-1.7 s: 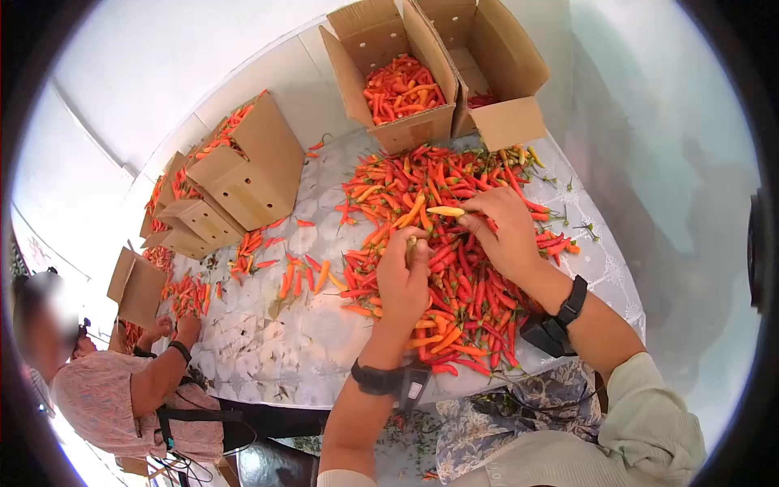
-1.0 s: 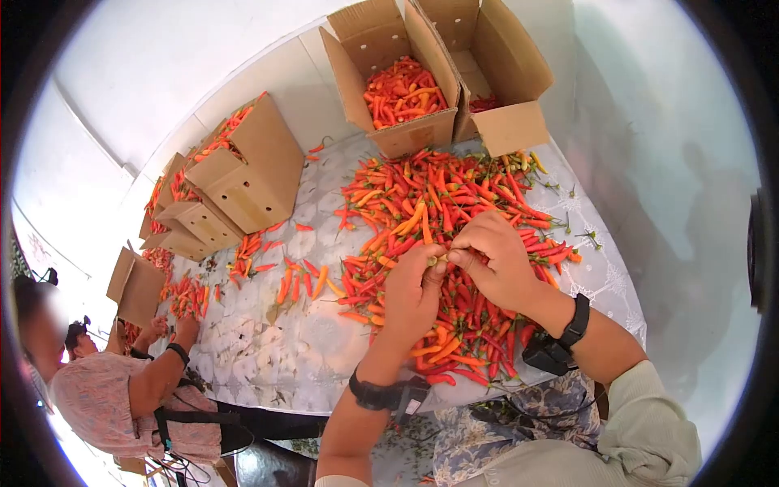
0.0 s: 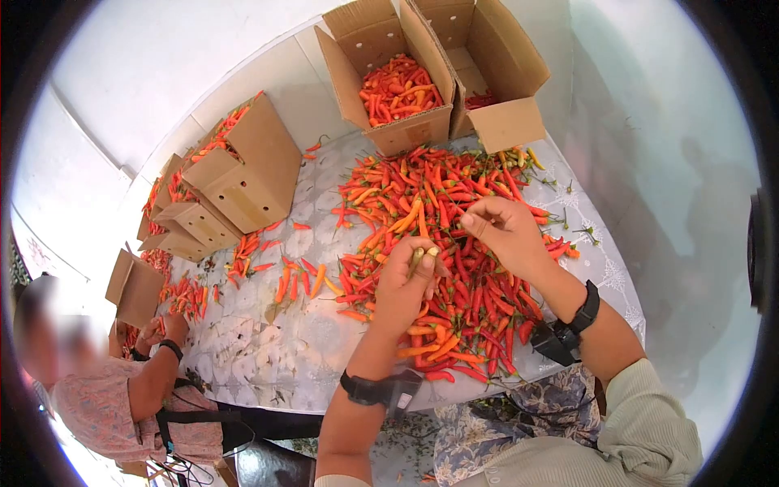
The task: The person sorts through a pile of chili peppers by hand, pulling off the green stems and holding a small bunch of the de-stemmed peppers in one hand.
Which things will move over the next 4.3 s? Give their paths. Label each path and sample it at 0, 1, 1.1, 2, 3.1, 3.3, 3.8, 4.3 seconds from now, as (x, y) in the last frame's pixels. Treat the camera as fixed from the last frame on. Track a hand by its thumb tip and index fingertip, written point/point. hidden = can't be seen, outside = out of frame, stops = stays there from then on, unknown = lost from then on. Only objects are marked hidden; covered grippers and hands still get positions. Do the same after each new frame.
pale yellow chili pepper: (431, 252) (435, 266) (437, 264) (526, 171) hidden hidden hidden hidden
bunch of de-stemmed orange chili peppers: hidden hidden hidden hidden (442, 228) (432, 254) (429, 262) (435, 263)
left hand: (432, 252)/(435, 249) (444, 281)/(437, 231) (447, 278)/(437, 227) (402, 245)/(386, 232) (422, 249)/(400, 230) (439, 256)/(422, 235) (441, 262)/(432, 253) (443, 267)/(435, 256)
right hand: (464, 220)/(469, 225) (443, 274)/(440, 254) (443, 274)/(438, 256) (529, 173)/(530, 155) (463, 234)/(457, 221) (456, 248)/(449, 237) (446, 253)/(446, 252) (450, 249)/(449, 254)

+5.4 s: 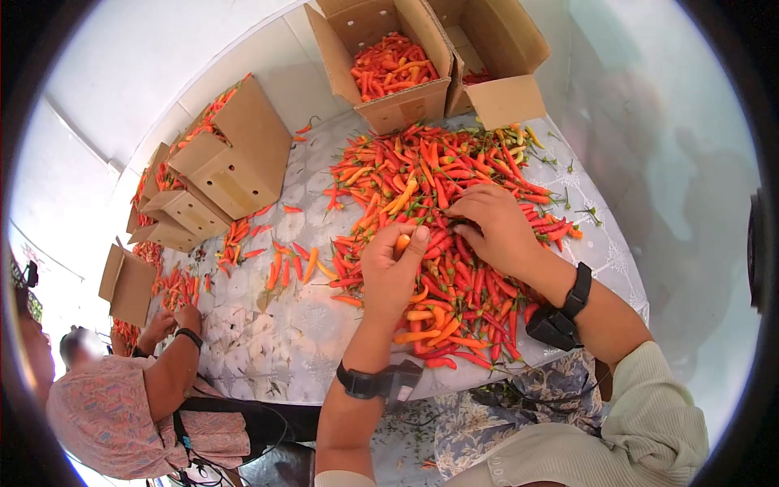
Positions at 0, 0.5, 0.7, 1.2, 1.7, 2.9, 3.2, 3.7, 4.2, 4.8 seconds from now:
bunch of de-stemmed orange chili peppers: (402, 243) (385, 238) (418, 242) (419, 245) (427, 247) (378, 235) (377, 236) (381, 236) (418, 249) (426, 254)
red-orange chili pepper: hidden (436, 221) (439, 227) (436, 236) (443, 242) hidden hidden hidden hidden hidden
left hand: (423, 228)/(421, 236) (402, 221)/(405, 207) (435, 234)/(437, 220) (438, 239)/(438, 231) (444, 245)/(446, 237) (398, 221)/(402, 221) (394, 221)/(401, 225) (398, 220)/(405, 223) (434, 234)/(432, 227) (448, 245)/(451, 242)
right hand: (462, 227)/(456, 212) (470, 204)/(468, 187) (462, 222)/(457, 209) (450, 235)/(450, 224) (453, 229)/(449, 229) (552, 135)/(565, 120) (485, 227)/(504, 215) (472, 205)/(472, 186) (454, 246)/(455, 229) (454, 237)/(457, 236)

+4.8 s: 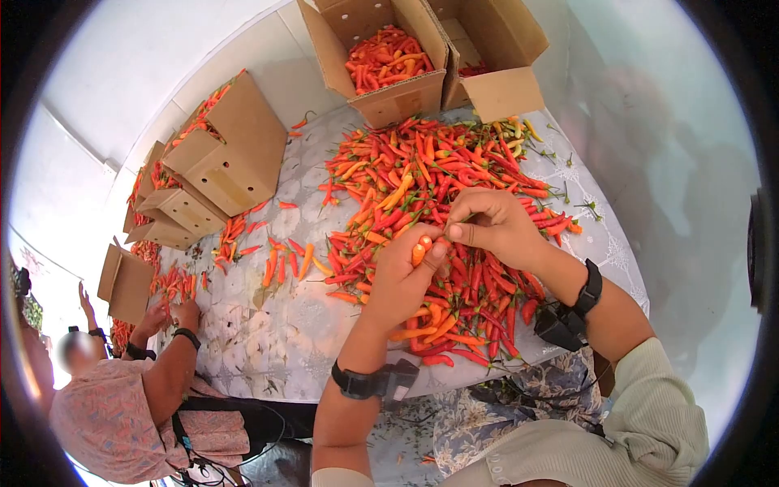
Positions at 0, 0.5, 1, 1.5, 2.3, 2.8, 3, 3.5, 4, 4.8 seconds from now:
bunch of de-stemmed orange chili peppers: (421, 250) (393, 238) (362, 232) (344, 234) (410, 245) (420, 245) stops
yellow-orange chili pepper: hidden hidden hidden (423, 234) (429, 231) (437, 234) (438, 235) (441, 237) hidden hidden
left hand: (444, 241)/(447, 238) (413, 226)/(416, 227) (378, 214)/(383, 219) (357, 214)/(361, 218) (436, 238)/(438, 229) (442, 239)/(440, 227) (442, 243)/(438, 229) (444, 246)/(442, 235) (445, 241)/(439, 235) (448, 242)/(447, 240)
right hand: (449, 232)/(453, 231) (514, 145)/(514, 139) (425, 340)/(419, 318) (448, 234)/(443, 217) (444, 229)/(446, 225) (443, 225)/(453, 224) (445, 223)/(452, 227) (446, 216)/(451, 234) (448, 231)/(462, 225) (447, 232)/(458, 228)

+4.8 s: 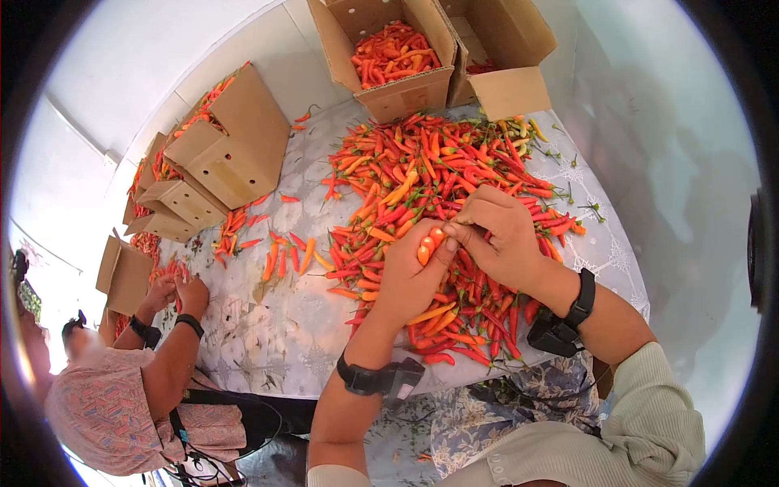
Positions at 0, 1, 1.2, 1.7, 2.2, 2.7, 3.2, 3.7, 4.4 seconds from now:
bunch of de-stemmed orange chili peppers: (428, 245) (367, 233) (375, 224) (422, 239) (428, 247) (428, 247) (425, 243) (419, 236) (420, 235)
left hand: (453, 240)/(451, 238) (390, 231)/(368, 241) (393, 225)/(376, 222) (445, 240)/(444, 226) (454, 250)/(449, 236) (454, 253)/(451, 239) (458, 247)/(446, 232) (444, 235)/(432, 226) (445, 236)/(433, 224)
right hand: (453, 229)/(464, 226) (481, 192)/(476, 180) (473, 202)/(470, 193) (452, 227)/(459, 223) (450, 233)/(467, 239) (453, 219)/(458, 246) (455, 212)/(461, 239) (452, 222)/(449, 222) (461, 207)/(454, 207)

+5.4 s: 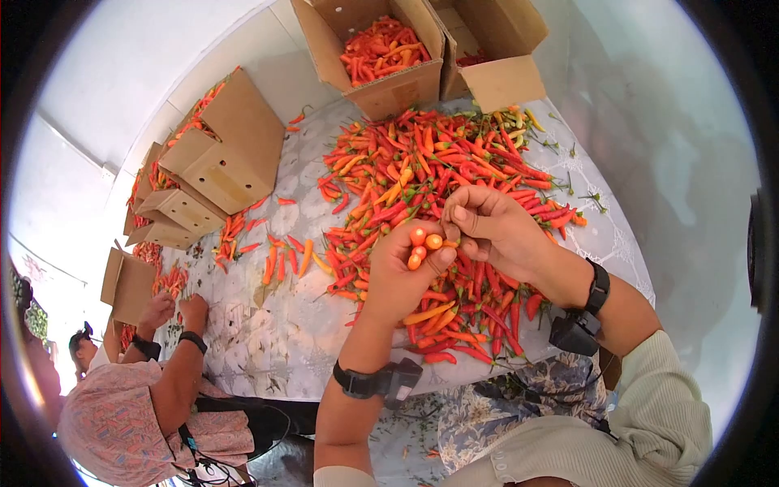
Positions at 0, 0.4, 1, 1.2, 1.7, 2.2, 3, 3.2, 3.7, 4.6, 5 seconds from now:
bunch of de-stemmed orange chili peppers: (425, 246) (427, 255) (410, 238) (382, 227) (359, 230) (392, 231) (409, 240) (409, 240) (368, 228) (382, 234) (383, 236)
curved orange chili pepper: hidden hidden (443, 246) (443, 246) (443, 246) (438, 234) (437, 247) (438, 247) (384, 219) hidden hidden
left hand: (452, 250)/(444, 236) (455, 266)/(445, 253) (431, 239)/(424, 227) (407, 222)/(396, 214) (389, 216)/(375, 213) (422, 221)/(407, 219) (438, 240)/(436, 227) (438, 239)/(435, 229) (398, 219)/(384, 211) (421, 228)/(404, 223) (416, 224)/(407, 224)
right hand: (458, 207)/(452, 214) (450, 228)/(450, 233) (490, 158)/(486, 160) (571, 114)/(577, 105) (443, 234)/(462, 224) (446, 227)/(446, 213) (445, 227)/(449, 225) (447, 216)/(444, 223) (568, 118)/(579, 105) (472, 212)/(473, 195) (477, 213)/(476, 200)

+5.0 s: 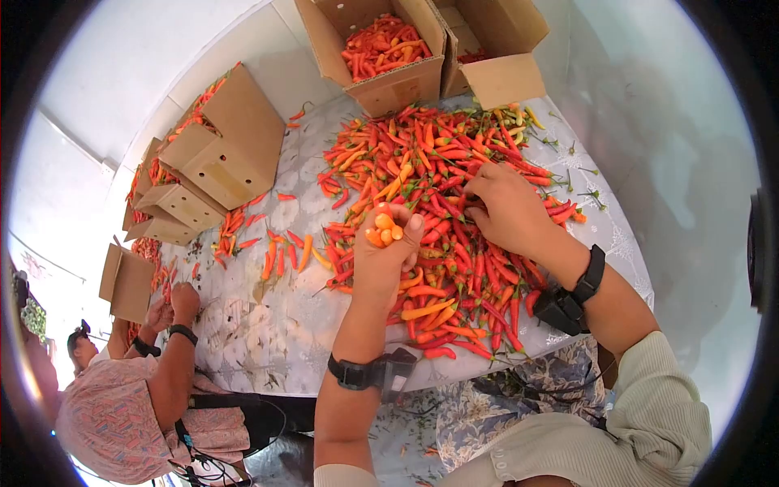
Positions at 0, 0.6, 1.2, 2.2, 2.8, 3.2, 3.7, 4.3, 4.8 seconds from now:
bunch of de-stemmed orange chili peppers: (383, 230) (389, 233) (396, 226) (414, 243) (393, 230) (362, 226) (333, 229) (397, 237) (411, 247)
long yellow-orange chili pepper: (427, 310) (427, 310) (427, 310) (427, 310) (427, 310) (424, 311) (421, 236) (431, 219) (440, 232)
left hand: (417, 219)/(407, 218) (429, 221)/(421, 209) (428, 223)/(409, 210) (451, 248)/(437, 237) (426, 224)/(412, 218) (391, 207)/(380, 213) (354, 211)/(358, 213) (430, 224)/(425, 211) (443, 242)/(438, 227)
right hand: (477, 209)/(476, 195) (445, 239)/(448, 230) (447, 222)/(452, 214) (448, 218)/(459, 229) (512, 133)/(512, 139) (432, 312)/(439, 295) (433, 256)/(434, 241) (440, 236)/(440, 217) (447, 218)/(442, 214)

